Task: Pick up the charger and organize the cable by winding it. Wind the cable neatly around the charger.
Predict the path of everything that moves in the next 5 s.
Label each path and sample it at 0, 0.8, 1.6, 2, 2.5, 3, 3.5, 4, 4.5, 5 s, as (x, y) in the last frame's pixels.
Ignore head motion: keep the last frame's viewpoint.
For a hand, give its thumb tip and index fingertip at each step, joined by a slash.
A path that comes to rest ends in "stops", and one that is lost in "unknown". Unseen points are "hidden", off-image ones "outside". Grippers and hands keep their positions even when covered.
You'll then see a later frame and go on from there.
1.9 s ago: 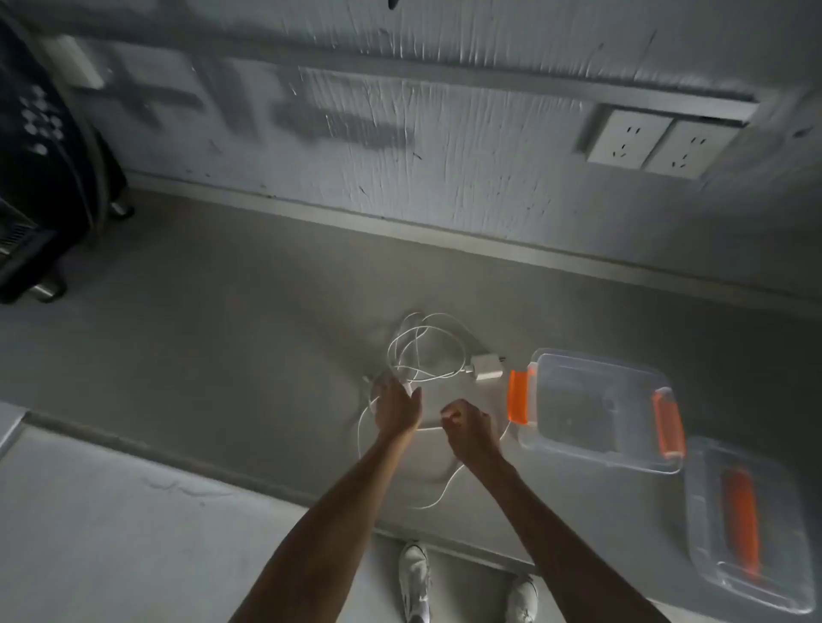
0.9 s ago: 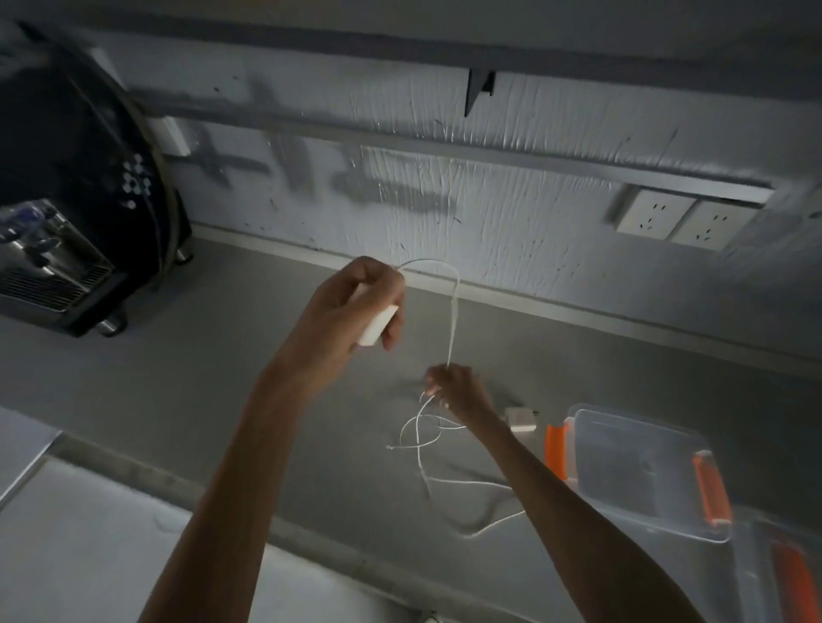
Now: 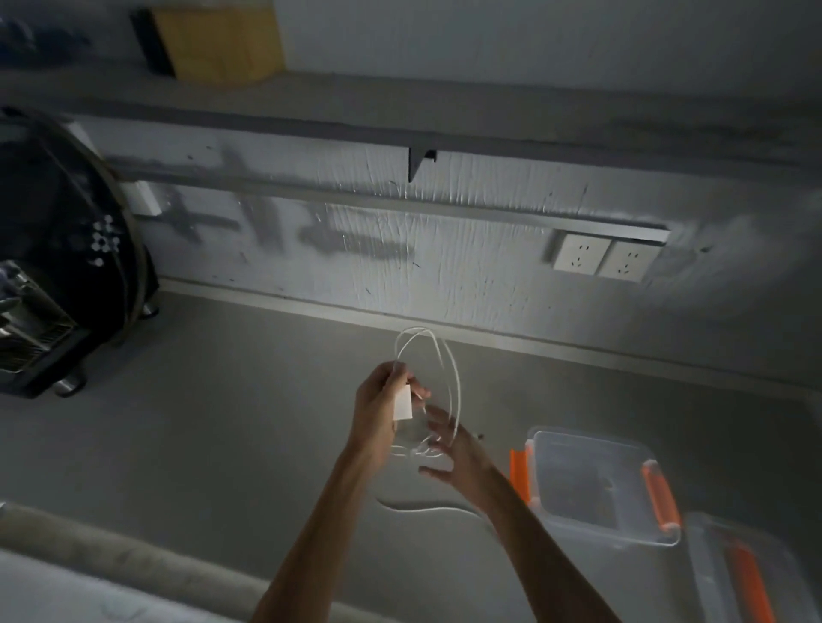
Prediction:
white charger with long cable: (402, 402) (360, 405) (391, 377) (390, 365) (401, 421) (550, 400) (574, 365) (575, 365) (637, 362) (681, 327)
white charger with loose cable: (463, 450) (417, 459) (428, 483) stops
left hand: (405, 368)/(413, 381) (363, 379)/(368, 393) (388, 348)/(395, 354) (402, 358)/(399, 365) (430, 411)/(431, 408) (591, 385)/(588, 365) (588, 377)/(596, 358) (580, 367)/(582, 369) (605, 367)/(609, 343) (667, 330)/(663, 321)
right hand: (435, 434)/(423, 419) (434, 358)/(415, 368) (493, 338)/(480, 344) (446, 418)/(441, 420) (486, 431)/(491, 417) (558, 363)/(538, 332) (578, 369)/(570, 388) (570, 421)/(556, 427) (765, 329)/(735, 339) (713, 389)/(702, 391)

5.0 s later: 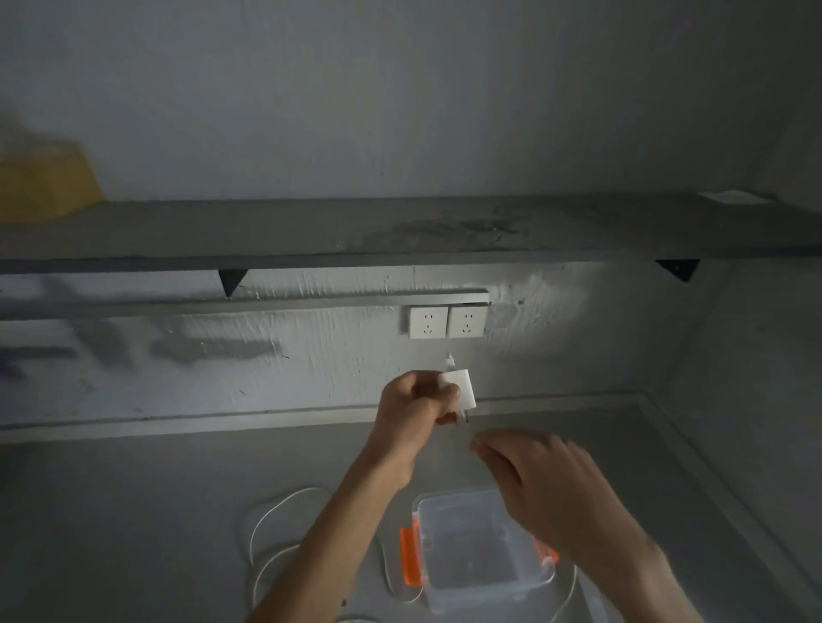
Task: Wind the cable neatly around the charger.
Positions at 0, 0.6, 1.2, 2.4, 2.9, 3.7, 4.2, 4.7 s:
white charger with long cable: (459, 390) (490, 418) (482, 433) (487, 465) (472, 459) (495, 475) (474, 445) (481, 438)
left hand: (454, 393)/(453, 386) (478, 423)/(497, 392) (463, 439)/(483, 404) (467, 468)/(481, 447) (465, 465)/(466, 452) (473, 478)/(488, 457) (462, 451)/(474, 443) (472, 453)/(486, 442)
right hand: (479, 443)/(479, 444) (506, 397)/(504, 400) (483, 399)/(480, 416) (495, 445)/(480, 450) (510, 475)/(508, 460) (458, 451)/(464, 461) (506, 465)/(497, 463) (533, 509)/(516, 490)

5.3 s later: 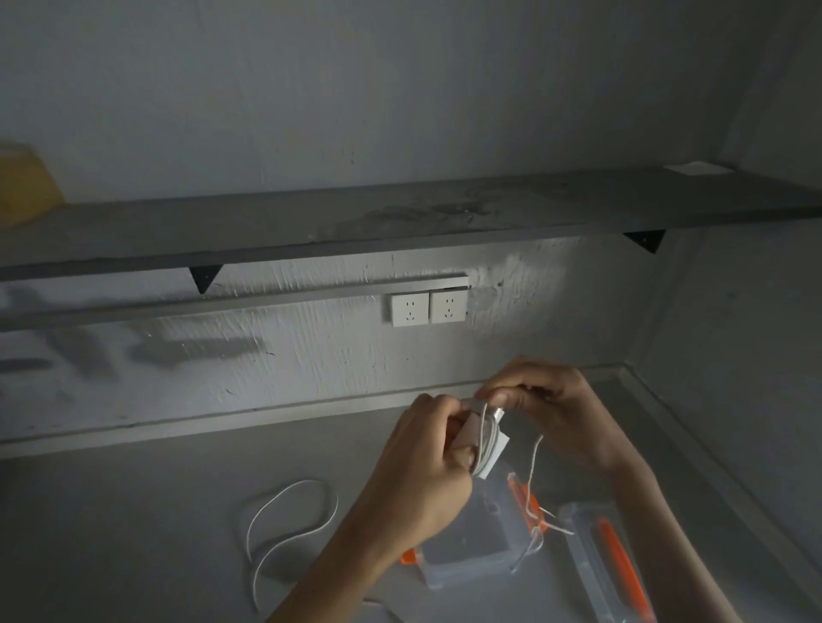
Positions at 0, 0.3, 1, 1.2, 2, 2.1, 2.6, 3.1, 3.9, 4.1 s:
white charger with long cable: (484, 444) (499, 479) (522, 490) (511, 488) (496, 450) (477, 416) (508, 486) (525, 505) (541, 499) (525, 482)
left hand: (466, 440)/(476, 420) (484, 470)/(493, 448) (499, 472)/(513, 453) (491, 474)/(508, 452) (469, 456)/(492, 439) (452, 440)/(478, 424) (492, 486)/(500, 471) (512, 500)/(523, 466) (527, 495)/(541, 481) (512, 484)/(528, 466)
right hand: (488, 393)/(478, 395) (515, 393)/(509, 398) (547, 390)/(541, 399) (525, 416)/(523, 425) (498, 455)/(490, 481) (483, 477)/(466, 487) (524, 453)/(519, 459) (507, 441)/(506, 449) (549, 410)/(540, 417) (518, 436)/(510, 445)

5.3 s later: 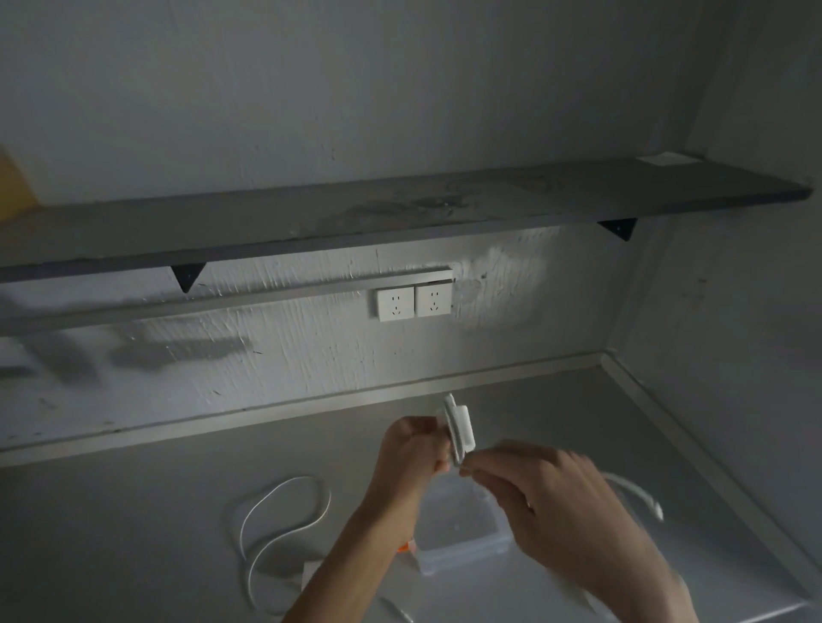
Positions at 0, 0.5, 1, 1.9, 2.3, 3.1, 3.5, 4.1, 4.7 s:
white charger with long cable: (459, 430) (486, 453) (487, 442) (430, 374) (439, 353) (484, 425) (452, 382) (479, 445) (502, 473)
left hand: (456, 442)/(461, 441) (470, 452)/(479, 441) (464, 444)/(485, 424) (414, 403)/(424, 368) (416, 370)/(428, 343) (467, 428)/(476, 408) (442, 412)/(448, 377) (458, 444)/(470, 431) (480, 468)/(502, 457)
right hand: (478, 471)/(461, 464) (494, 402)/(487, 403) (491, 401)/(478, 411) (429, 535)/(424, 551) (440, 466)/(433, 487) (499, 324)/(489, 322) (462, 434)/(450, 453) (506, 388)/(504, 399) (499, 384)/(496, 390)

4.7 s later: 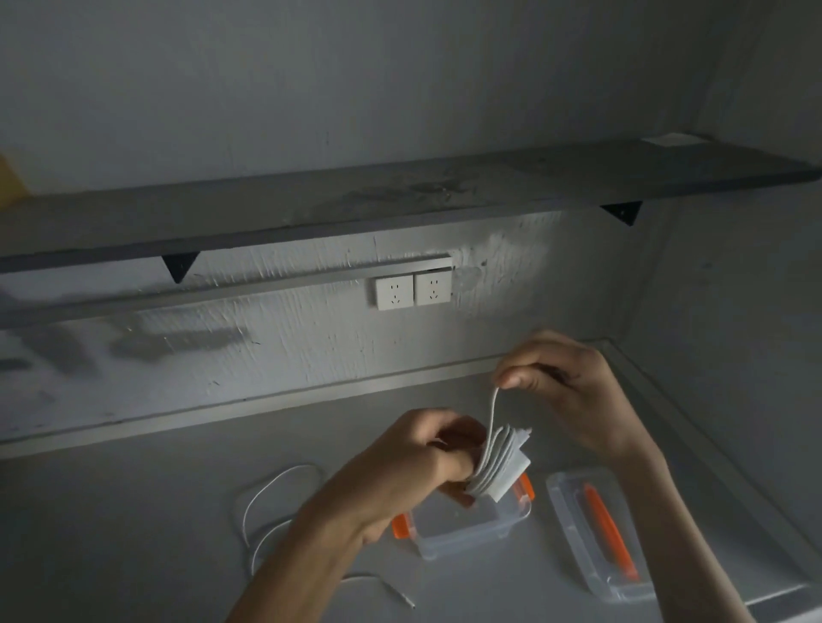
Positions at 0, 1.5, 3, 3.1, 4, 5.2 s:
white charger with long cable: (501, 466) (542, 422) hidden hidden (493, 390) (467, 387)
left hand: (479, 461)/(501, 450) (522, 430)/(567, 426) unknown
right hand: (499, 376)/(495, 382) (501, 400)/(481, 372) unknown

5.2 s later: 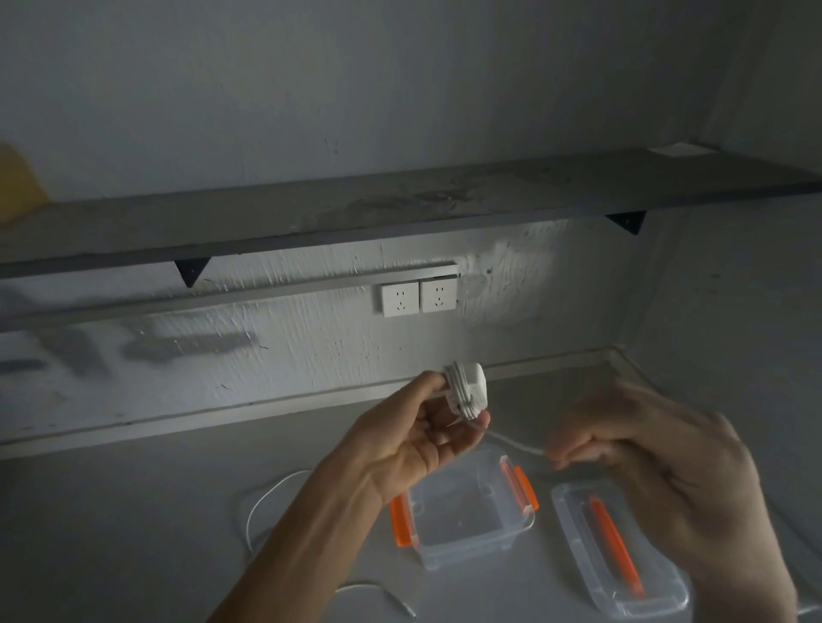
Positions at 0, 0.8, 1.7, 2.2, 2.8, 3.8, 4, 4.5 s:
white charger with long cable: (467, 390) (470, 410) (466, 410) (403, 394) (400, 393) (406, 402) (415, 407) (422, 401)
left hand: (463, 384)/(482, 397) (468, 397)/(483, 407) (458, 410)/(462, 393) (439, 388)/(428, 348) (399, 381)/(387, 365) (414, 386)/(399, 369) (419, 399)/(417, 385) (418, 392)/(418, 367)
right hand: (574, 414)/(555, 450) (529, 352)/(514, 364) (465, 426)/(440, 423) (426, 417)/(409, 356) (433, 392)/(416, 372) (443, 425)/(458, 385) (439, 433)/(429, 393) (463, 421)/(442, 391)

